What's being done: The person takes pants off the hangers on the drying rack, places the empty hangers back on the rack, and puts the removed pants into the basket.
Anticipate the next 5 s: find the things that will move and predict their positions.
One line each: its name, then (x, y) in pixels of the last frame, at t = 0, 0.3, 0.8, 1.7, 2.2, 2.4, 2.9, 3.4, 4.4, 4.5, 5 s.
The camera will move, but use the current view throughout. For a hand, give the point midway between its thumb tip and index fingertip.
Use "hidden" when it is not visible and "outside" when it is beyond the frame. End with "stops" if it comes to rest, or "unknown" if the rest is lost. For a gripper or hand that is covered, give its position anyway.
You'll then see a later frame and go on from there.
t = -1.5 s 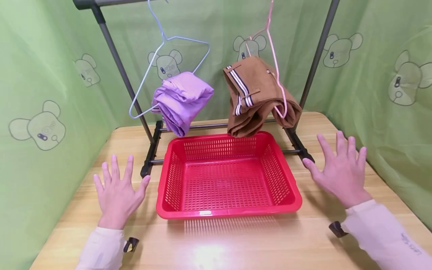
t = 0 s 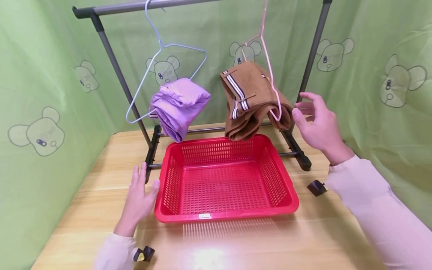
pink wire hanger: (267, 59) (267, 59) (267, 59) (269, 59) (269, 59) (270, 58) (270, 56) (270, 53) (273, 50) (273, 49) (276, 48)
left hand: (163, 170) (167, 169) (171, 170) (176, 173) stops
right hand: (305, 102) (299, 96) (288, 90) (281, 88) (281, 86) (282, 85) (285, 84) (286, 81) (289, 80) (289, 80) (293, 80)

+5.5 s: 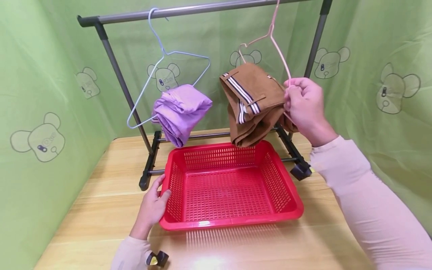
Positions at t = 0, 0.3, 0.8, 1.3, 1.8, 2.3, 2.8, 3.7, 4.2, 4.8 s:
pink wire hanger: (278, 54) (278, 54) (279, 52) (281, 54) (283, 59) (281, 61) (279, 65) (274, 71) (272, 73) (271, 74)
brown pants with striped waistband: (254, 103) (254, 103) (254, 102) (257, 105) (259, 110) (259, 114) (258, 118) (255, 123) (253, 125) (253, 126)
left hand: (179, 180) (179, 180) (179, 180) (179, 180) (180, 181) (180, 179) (184, 174) (194, 158) (201, 154) (212, 144)
right hand: (294, 85) (295, 85) (298, 85) (300, 89) (303, 94) (305, 95) (304, 100) (301, 105) (299, 107) (300, 110)

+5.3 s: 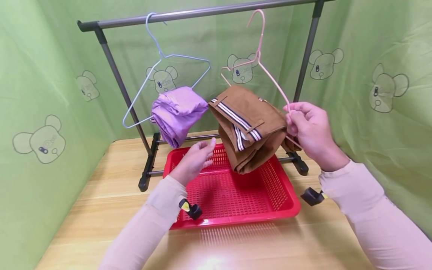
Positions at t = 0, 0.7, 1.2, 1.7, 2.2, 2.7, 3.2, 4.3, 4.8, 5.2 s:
pink wire hanger: (266, 77) (266, 78) (262, 79) (261, 81) (258, 83) (259, 83) (258, 83) (256, 85) (258, 85) (260, 86)
left hand: (222, 141) (230, 141) (230, 135) (238, 131) (242, 133) (249, 131) (251, 131) (249, 128) stops
right hand: (295, 111) (297, 114) (295, 114) (294, 116) (291, 118) (292, 119) (292, 120) stops

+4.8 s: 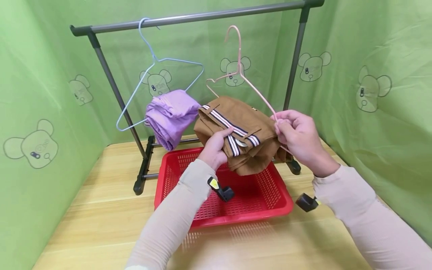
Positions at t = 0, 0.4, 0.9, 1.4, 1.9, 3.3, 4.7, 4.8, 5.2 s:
pink wire hanger: (249, 87) (251, 87) (252, 91) (254, 88) (251, 91) (251, 95) (255, 93) stops
brown pants with striped waistband: (239, 134) (240, 133) (240, 134) (240, 132) (239, 133) (238, 131) (237, 124) stops
left hand: (245, 128) (244, 128) (244, 127) (244, 125) (242, 125) (241, 121) (235, 117) stops
right hand: (283, 121) (284, 122) (284, 122) (287, 117) (285, 127) (285, 131) (286, 127) stops

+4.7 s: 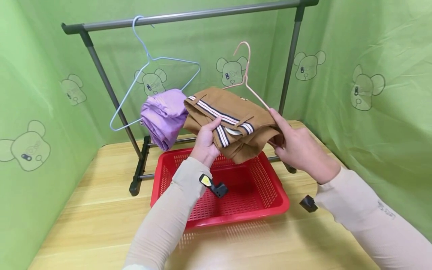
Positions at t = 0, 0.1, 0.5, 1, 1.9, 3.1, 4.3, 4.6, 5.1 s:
pink wire hanger: (252, 92) (252, 92) (254, 91) (255, 91) (258, 95) (264, 99) (262, 88) (261, 85) (262, 81)
brown pants with striped waistband: (234, 124) (234, 124) (233, 122) (231, 122) (230, 121) (229, 123) (231, 134) (231, 137) (230, 143)
left hand: (232, 116) (232, 116) (231, 115) (228, 115) (226, 114) (225, 115) (225, 124) (225, 128) (225, 133)
right hand: (283, 126) (282, 126) (284, 125) (286, 125) (293, 135) (297, 125) (296, 114) (296, 110) (298, 106)

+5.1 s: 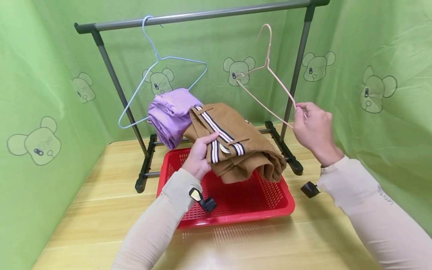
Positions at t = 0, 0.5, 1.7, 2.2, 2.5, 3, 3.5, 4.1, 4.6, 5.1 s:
brown pants with striped waistband: (236, 143) (235, 150) (236, 160) (237, 162) (237, 165) (234, 168) (234, 172) (231, 176) (228, 178) (224, 179)
left hand: (231, 133) (233, 140) (233, 149) (234, 150) (232, 151) (226, 154) (226, 160) (220, 167) (216, 173) (214, 177)

